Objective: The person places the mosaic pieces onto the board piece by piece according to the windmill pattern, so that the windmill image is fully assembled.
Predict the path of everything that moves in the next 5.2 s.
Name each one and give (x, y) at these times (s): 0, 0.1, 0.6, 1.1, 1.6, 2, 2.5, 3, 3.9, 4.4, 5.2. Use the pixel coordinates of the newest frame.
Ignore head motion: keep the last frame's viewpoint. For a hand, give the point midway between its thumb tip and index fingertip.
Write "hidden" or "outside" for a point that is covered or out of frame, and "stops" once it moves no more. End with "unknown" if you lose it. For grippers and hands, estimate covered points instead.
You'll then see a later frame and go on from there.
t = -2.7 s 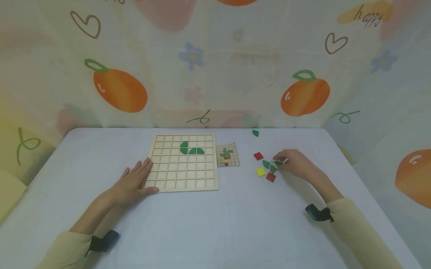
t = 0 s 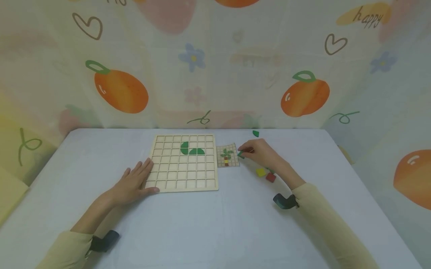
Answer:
green quarter-circle mosaic piece: (241, 155) (237, 155) (221, 158) (208, 160) (193, 159) stops
right hand: (236, 154) (232, 154) (216, 156) (201, 157) (187, 156) (185, 156) (186, 156) (185, 158) (206, 152) (228, 153) (257, 159)

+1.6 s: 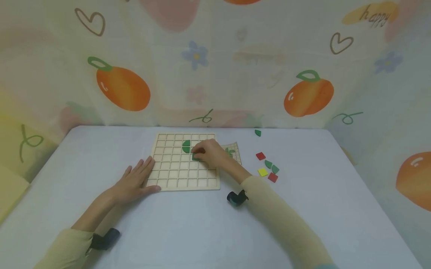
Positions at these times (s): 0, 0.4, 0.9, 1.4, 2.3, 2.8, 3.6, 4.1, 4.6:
right hand: (189, 155) (187, 155) (187, 155) (187, 157) (208, 151) (230, 153) (259, 158) (269, 166) (269, 169)

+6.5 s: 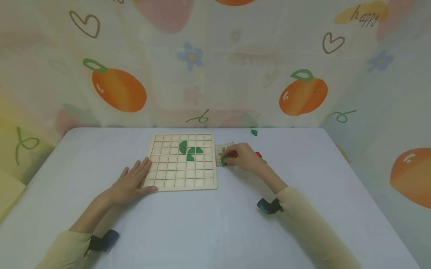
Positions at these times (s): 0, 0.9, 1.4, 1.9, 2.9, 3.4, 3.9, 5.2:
green quarter-circle mosaic piece: (224, 161) (194, 165) (190, 165) stops
right hand: (219, 159) (190, 162) (186, 162) (185, 163) (192, 159) (214, 154) (242, 151) (257, 163)

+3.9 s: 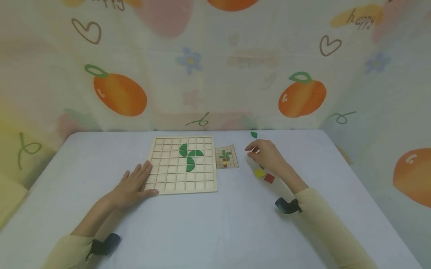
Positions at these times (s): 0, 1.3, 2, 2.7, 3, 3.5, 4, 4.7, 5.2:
green quarter-circle mosaic piece: (262, 167) (262, 164) (252, 158) (224, 156) (214, 156) (200, 158) (186, 160) (181, 161) (181, 160)
right hand: (242, 153) (257, 165) (248, 157) (220, 154) (210, 153) (196, 156) (182, 157) (176, 157) (176, 157)

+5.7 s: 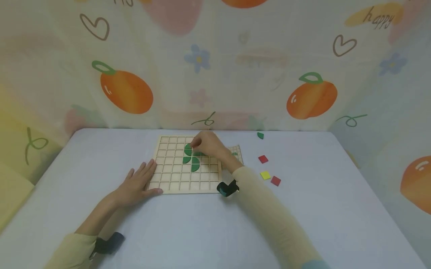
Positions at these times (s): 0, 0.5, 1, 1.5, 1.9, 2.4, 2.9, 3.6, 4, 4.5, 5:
green quarter-circle mosaic piece: (261, 135) (261, 135) (260, 134) (260, 133) (262, 134) (262, 138) (260, 137) (242, 142) (226, 147) (205, 152) (184, 156)
right hand: (189, 148) (224, 135) (243, 134) (254, 134) (257, 135) (257, 139) (255, 137) (237, 140) (222, 145) (201, 150) (180, 154)

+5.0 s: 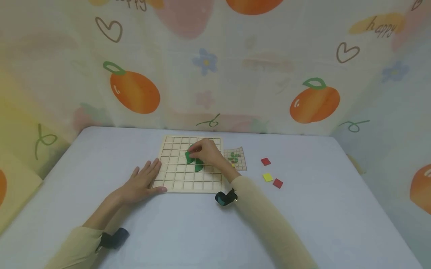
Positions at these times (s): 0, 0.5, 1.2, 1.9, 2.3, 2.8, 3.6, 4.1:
right hand: (184, 154) (180, 156) (180, 157) (175, 159) (176, 159) (178, 159) (200, 153) (216, 157)

